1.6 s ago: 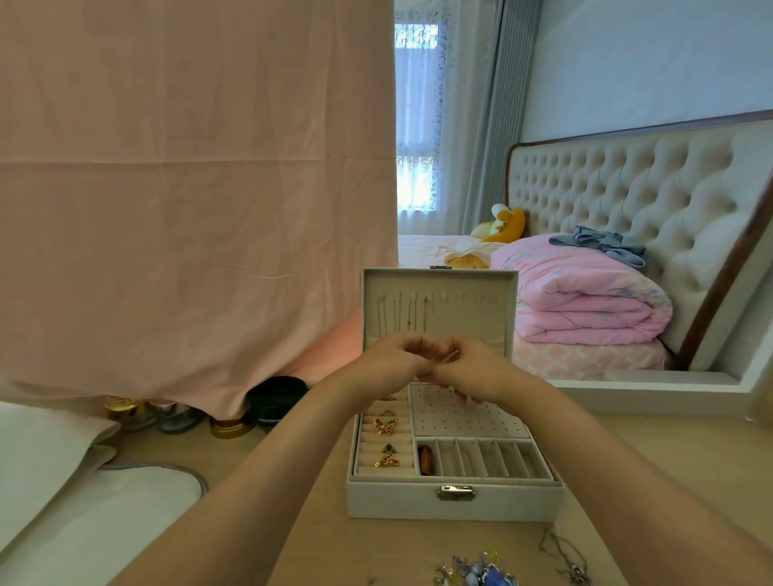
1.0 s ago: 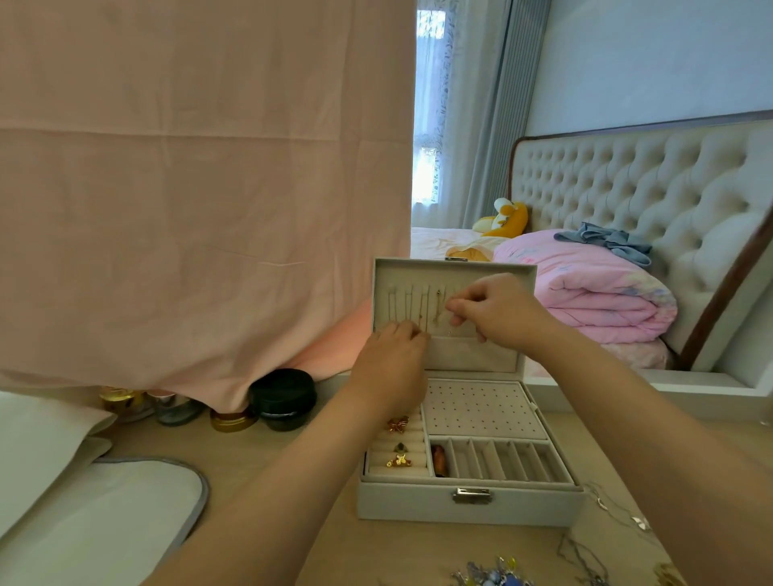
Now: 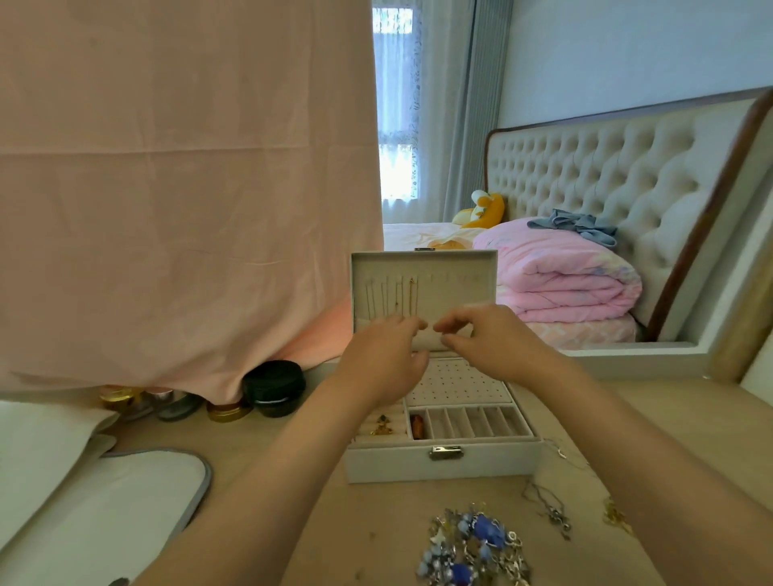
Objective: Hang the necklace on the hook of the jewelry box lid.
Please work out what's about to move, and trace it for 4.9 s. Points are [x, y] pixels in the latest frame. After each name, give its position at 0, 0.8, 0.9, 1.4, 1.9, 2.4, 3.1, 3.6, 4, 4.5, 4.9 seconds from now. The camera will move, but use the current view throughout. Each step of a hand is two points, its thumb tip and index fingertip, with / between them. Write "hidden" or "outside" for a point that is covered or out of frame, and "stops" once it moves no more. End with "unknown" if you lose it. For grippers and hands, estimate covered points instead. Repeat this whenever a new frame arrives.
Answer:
silver necklace with round pendant: [550, 507] [550, 507] [550, 507] [550, 506] [547, 501] [586, 550] [508, 421] [458, 352] [436, 348] stops
left hand: [429, 345]/[430, 315] [555, 524]/[563, 506] [563, 532]/[569, 513] [574, 528]/[565, 494] [553, 461]/[544, 477] [529, 418]/[541, 441] [505, 308]/[514, 326] [438, 269]/[436, 288] [417, 278]/[406, 295] [415, 293]/[409, 307] [429, 319]/[433, 321]
right hand: [442, 335]/[431, 326] [564, 558]/[568, 531] [560, 557]/[568, 532] [557, 503]/[572, 520] [561, 428]/[560, 429] [549, 443]/[535, 465] [521, 284]/[533, 307] [458, 269]/[459, 276] [443, 266]/[444, 269] [438, 291]/[439, 293] [432, 305]/[418, 323]

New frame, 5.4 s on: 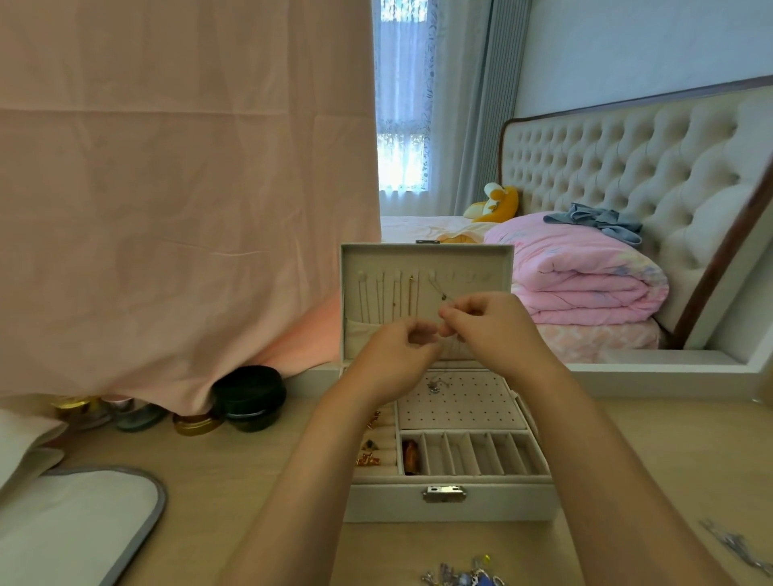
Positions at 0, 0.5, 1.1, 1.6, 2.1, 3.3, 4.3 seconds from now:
silver necklace with round pendant: [440, 338] [432, 348] [430, 308] [429, 308] [432, 301] stops
silver necklace with butterfly pendant: [589, 493] [589, 493] [589, 493] [589, 493] [589, 493] [597, 482] [602, 390]
left hand: [445, 340]/[442, 323] [442, 347]/[450, 341] [399, 345]/[418, 303] [403, 357]/[412, 327] [413, 347]/[414, 318] [637, 496]/[622, 479] [639, 383]/[621, 410]
right hand: [443, 307]/[438, 322] [453, 357]/[426, 352] [435, 310]/[433, 326] [427, 289]/[426, 305] [428, 332]/[417, 328] [633, 525]/[636, 514] [634, 392]/[609, 382]

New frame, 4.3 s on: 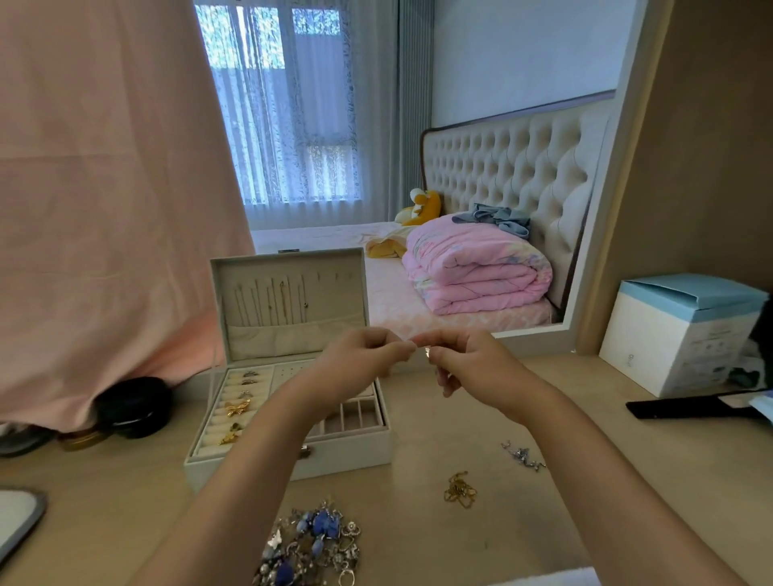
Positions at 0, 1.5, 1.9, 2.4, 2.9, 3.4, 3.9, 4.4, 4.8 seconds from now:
silver necklace with butterfly pendant: [426, 354] [322, 369] [319, 369] [313, 369] [304, 299] stops
left hand: [415, 341]/[409, 363] [300, 338]/[299, 351] [291, 335]/[292, 349] [294, 326]/[291, 341] [291, 283]/[285, 295] [292, 273]/[283, 294] [296, 300]/[299, 314] [305, 326]/[311, 337] [322, 325]/[331, 308]
right hand: [430, 350]/[409, 344] [318, 336]/[295, 340] [330, 344]/[312, 345] [311, 337]/[303, 354] [313, 274]/[315, 278] [324, 263]/[320, 267] [313, 305]/[313, 321] [301, 309]/[296, 319] [309, 310]/[307, 323]

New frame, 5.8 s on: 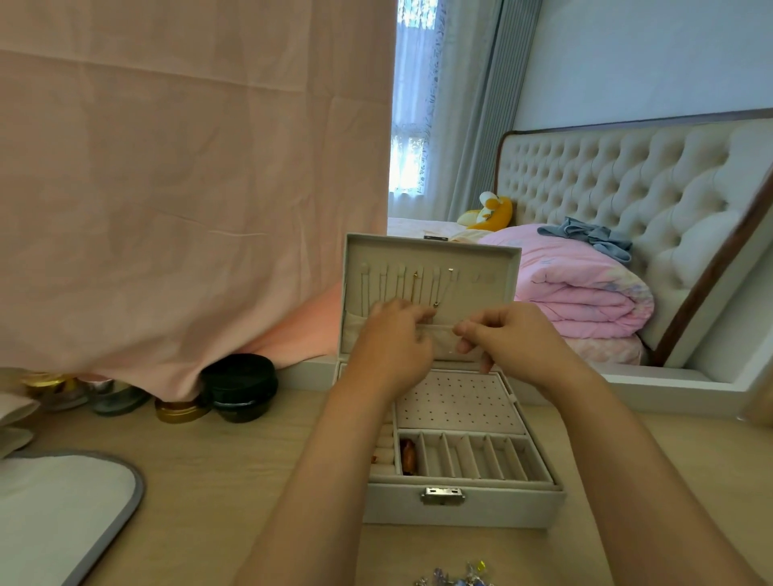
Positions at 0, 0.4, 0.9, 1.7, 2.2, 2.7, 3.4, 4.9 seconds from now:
dark silver necklace with long pendant: [739, 567] [739, 567] [739, 567] [739, 567] [758, 574] [759, 581] [640, 453] [469, 349]
left hand: [422, 333]/[434, 303] [427, 341]/[433, 311] [428, 335]/[434, 316] [635, 442]/[637, 437] [730, 544]/[727, 537] [695, 527]/[689, 522] [645, 423]/[636, 429] [443, 354]/[437, 344]
right hand: [459, 323]/[458, 339] [461, 286]/[459, 300] [448, 326]/[438, 325] [662, 472]/[652, 468] [742, 563]/[728, 536] [725, 560]/[720, 558] [667, 408]/[661, 412] [510, 331]/[496, 340]

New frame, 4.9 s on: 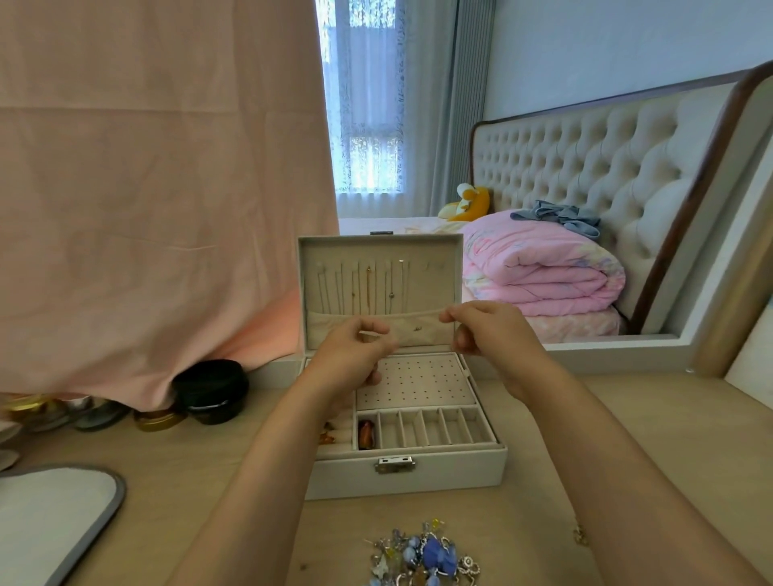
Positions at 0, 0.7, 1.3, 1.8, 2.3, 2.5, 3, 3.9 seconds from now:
dark silver necklace with long pendant: [417, 331] [418, 334] [414, 374] [400, 383] [409, 367] [408, 324] [424, 304] [421, 328]
left hand: [395, 338]/[390, 331] [363, 360]/[393, 360] [396, 344]/[410, 313] [416, 331]/[426, 336] [383, 287]/[392, 297] [389, 265]/[384, 286] [399, 260]/[390, 279] [432, 315]/[434, 331]
right hand: [454, 311]/[441, 321] [460, 300]/[460, 332] [422, 321]/[417, 338] [418, 329]/[429, 357] [431, 287]/[429, 287] [429, 254]/[433, 258] [438, 246]/[436, 251] [421, 303]/[416, 311]

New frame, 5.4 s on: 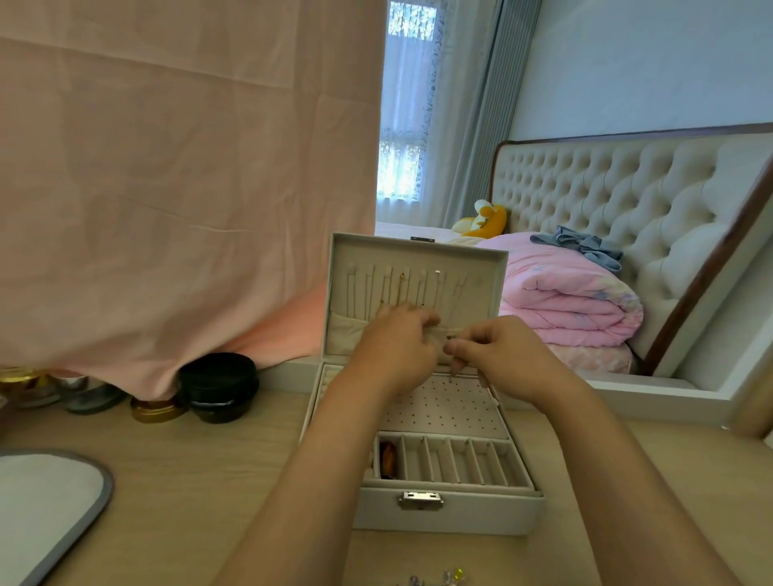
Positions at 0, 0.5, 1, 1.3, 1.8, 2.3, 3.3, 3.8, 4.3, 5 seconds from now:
dark silver necklace with long pendant: [452, 326] [455, 299] stops
gold chain with beads: outside outside outside outside outside outside [601, 584] outside [573, 566] [529, 415]
left hand: [429, 337]/[440, 311] [428, 341]/[430, 323] [435, 342]/[431, 319] [445, 334]/[444, 308] [602, 461]/[598, 458] outside [633, 565]/[635, 569] [632, 556]/[625, 571] [613, 513]/[607, 536] [552, 385]/[562, 384]
right hand: [449, 341]/[455, 365] [462, 281]/[455, 294] [451, 326]/[440, 321] [463, 339]/[451, 320] [604, 467]/[590, 467] outside [655, 549]/[644, 536] [653, 567]/[623, 584] [638, 567]/outside [538, 416]/[532, 435]

